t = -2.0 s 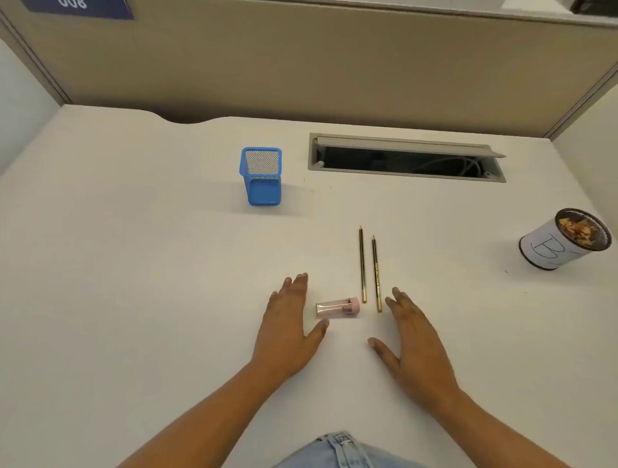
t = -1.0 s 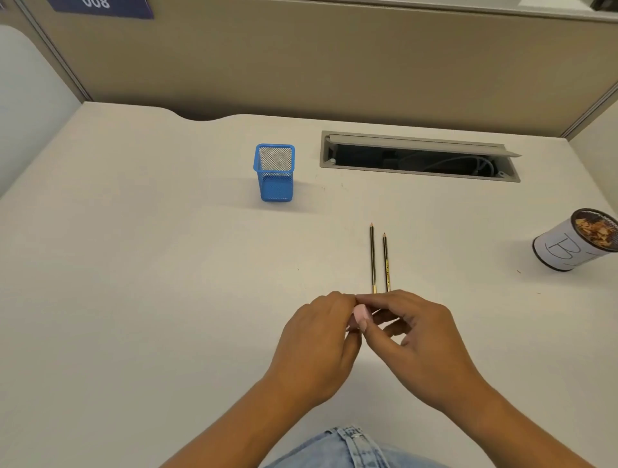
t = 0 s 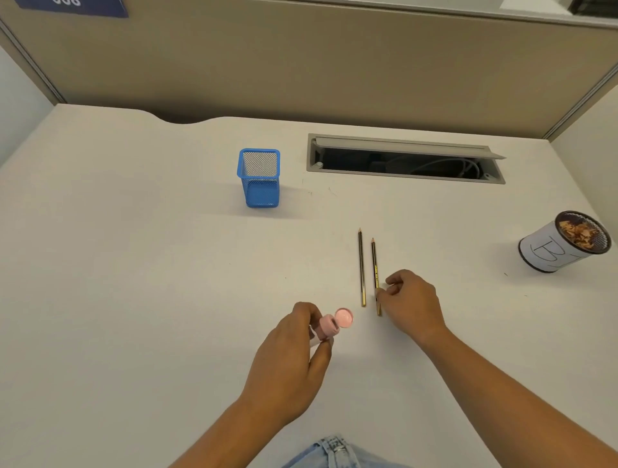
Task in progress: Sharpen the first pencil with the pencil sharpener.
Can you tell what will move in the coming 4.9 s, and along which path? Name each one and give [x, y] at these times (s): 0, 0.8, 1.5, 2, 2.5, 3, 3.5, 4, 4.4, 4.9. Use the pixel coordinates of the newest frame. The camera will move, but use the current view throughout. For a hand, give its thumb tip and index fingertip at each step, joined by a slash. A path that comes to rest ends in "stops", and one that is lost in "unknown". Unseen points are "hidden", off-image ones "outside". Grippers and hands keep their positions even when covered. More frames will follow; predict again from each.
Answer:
pink and clear pencil sharpener: [323, 329] [305, 321] [310, 373] [314, 417] [322, 429] [318, 417] [319, 422] [316, 406] [333, 426] [315, 407]
black and gold pencil: [376, 277] [397, 291] [389, 385] [395, 396] [407, 424] [412, 400] [402, 421] [414, 372] [408, 422] [419, 383]
left hand: [331, 333]/[324, 325] [316, 328]/[316, 306] [320, 379]/[325, 349] [334, 425]/[337, 395] [339, 438]/[334, 422] [346, 433]/[341, 410] [358, 428]/[352, 386] [374, 418]/[361, 389] [374, 424]/[360, 399] [374, 422]/[351, 399]
right hand: [379, 290]/[386, 285] [407, 305]/[396, 299] [401, 396]/[387, 383] [412, 397]/[411, 384] [403, 428]/[418, 418] [420, 410]/[451, 411] [400, 410]/[425, 410] [419, 369]/[442, 360] [400, 410]/[453, 426] [424, 397]/[453, 391]

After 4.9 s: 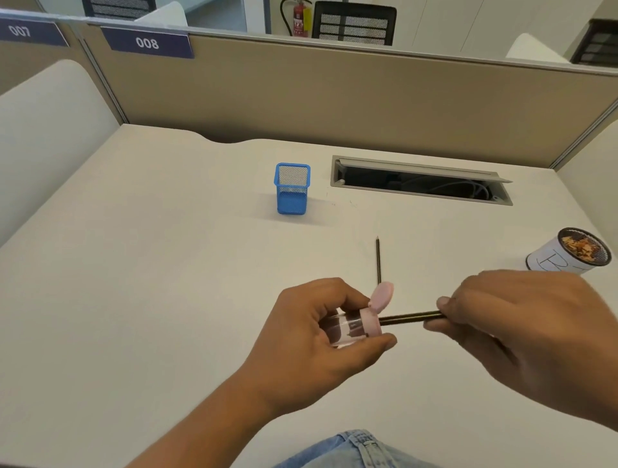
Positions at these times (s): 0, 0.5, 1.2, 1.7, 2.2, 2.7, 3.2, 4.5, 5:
pink and clear pencil sharpener: [351, 326] [346, 321] [353, 330] [359, 345] [341, 318] [354, 321] [359, 327] [351, 314] [340, 312]
black and gold pencil: [430, 316] [425, 307] [427, 319] [415, 339] [420, 302] [426, 307] [411, 321] [406, 304] [391, 304]
left hand: [395, 342]/[378, 325] [385, 333]/[366, 321] [390, 342]/[371, 324] [392, 351]/[378, 330] [393, 342]/[376, 321] [394, 334]/[371, 319] [396, 336]/[377, 310] [391, 324]/[369, 307] [375, 320]/[358, 303]
right hand: [434, 324]/[456, 327] [420, 317]/[429, 305] [415, 334]/[434, 315] [405, 334]/[449, 342] [423, 293]/[446, 293] [413, 326]/[431, 306] [406, 320]/[439, 321] [395, 304]/[430, 317] [391, 305]/[405, 314]

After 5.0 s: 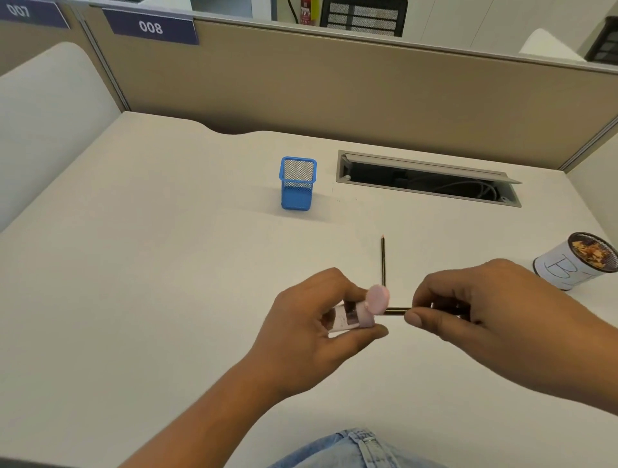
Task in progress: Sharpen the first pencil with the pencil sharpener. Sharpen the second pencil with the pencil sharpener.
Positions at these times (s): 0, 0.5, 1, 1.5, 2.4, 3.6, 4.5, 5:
pink and clear pencil sharpener: [349, 317] [344, 305] [328, 295] [336, 307] [335, 310] [333, 313] [337, 328] [332, 329]
black and gold pencil: [404, 311] [412, 297] [408, 275] [419, 287] [414, 258] [417, 287] stops
black and gold pencil: [383, 267] [383, 267] [383, 267] [383, 267] [383, 267] [386, 286] [419, 331] [424, 329]
left hand: [385, 326]/[368, 309] [384, 321]/[375, 293] [360, 297]/[352, 276] [352, 314]/[352, 303] [350, 315]/[351, 304] [342, 322]/[343, 302] [362, 342]/[371, 307] [367, 347]/[369, 312]
right hand: [405, 313]/[418, 322] [414, 307]/[413, 311] [406, 294]/[399, 299] [410, 281]/[413, 280] [414, 268]/[417, 270] [397, 305]/[387, 292] [443, 334]/[423, 322] [453, 331]/[435, 317]

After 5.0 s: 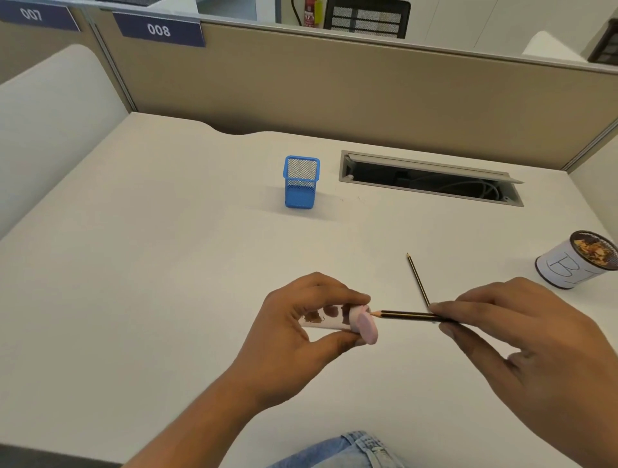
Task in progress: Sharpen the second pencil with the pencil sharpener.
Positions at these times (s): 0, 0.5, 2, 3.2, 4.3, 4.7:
pink and clear pencil sharpener: [335, 317] [351, 327] [360, 336] [353, 309] [363, 312] [355, 304]
black and gold pencil: [425, 317] [423, 328] [454, 329] [430, 295] [431, 303] [428, 292]
left hand: [369, 335]/[372, 301] [381, 343]/[384, 307] [404, 352]/[380, 330] [398, 325]/[370, 303] [403, 327]/[383, 301] [400, 321]/[370, 301]
right hand: [453, 319]/[435, 306] [445, 324]/[435, 312] [441, 349]/[451, 334] [434, 295]/[447, 298] [433, 311]/[440, 297] [433, 296]/[446, 300]

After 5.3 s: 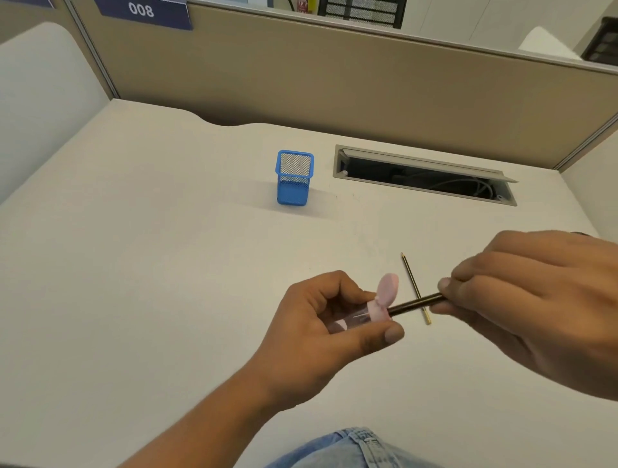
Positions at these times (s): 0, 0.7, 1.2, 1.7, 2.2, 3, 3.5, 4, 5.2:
pink and clear pencil sharpener: [356, 318] [354, 309] [337, 300] [339, 284] [343, 292] [370, 326] [366, 316] [361, 318] [358, 330]
black and gold pencil: [435, 298] [422, 303] [442, 291] [412, 284] [407, 293] [438, 322] [446, 302] [450, 303] [445, 316]
left hand: [401, 338]/[373, 323] [396, 323]/[384, 293] [382, 310]/[371, 293] [360, 282]/[360, 273] [374, 298]/[371, 286] [394, 330]/[388, 317] [402, 325]/[388, 311] [399, 330]/[379, 315] [402, 343]/[375, 333]
right hand: [442, 294]/[463, 287] [420, 306]/[435, 307] [444, 298]/[448, 304] [415, 291]/[412, 290] [413, 296]/[404, 297] [417, 326]/[424, 315] [451, 308]/[477, 314] [456, 319]/[457, 310] [457, 305]/[491, 310]

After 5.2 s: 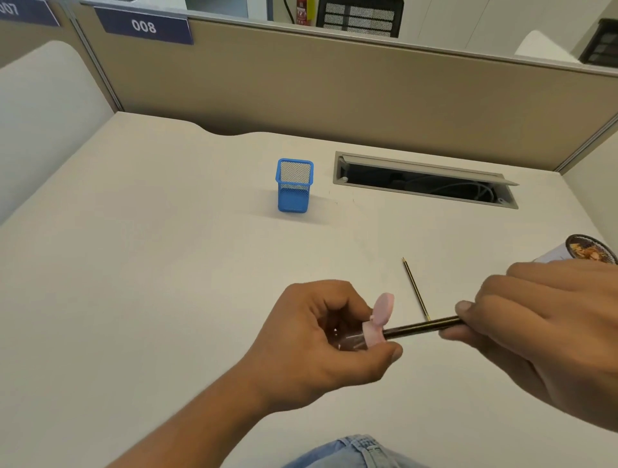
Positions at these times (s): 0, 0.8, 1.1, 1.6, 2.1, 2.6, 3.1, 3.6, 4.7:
pink and clear pencil sharpener: [355, 338] [343, 326] [346, 327] [332, 318] [328, 308] [349, 331] [358, 340] [357, 345] [325, 327]
black and gold pencil: [442, 323] [426, 316] [431, 318] [432, 315] [434, 312] [432, 326] [447, 336] [414, 345] [406, 329]
left hand: [399, 351]/[372, 341] [375, 324]/[359, 320] [382, 330]/[365, 323] [372, 327]/[358, 311] [370, 323]/[361, 293] [388, 346]/[379, 323] [387, 337]/[376, 331] [381, 346]/[369, 341] [355, 324]/[335, 321]
right hand: [453, 312]/[488, 316] [434, 325]/[467, 323] [445, 315]/[472, 320] [454, 306]/[465, 315] [449, 310]/[460, 324] [447, 329]/[447, 321] [427, 355]/[448, 333] [406, 337]/[456, 346] [408, 328]/[426, 355]

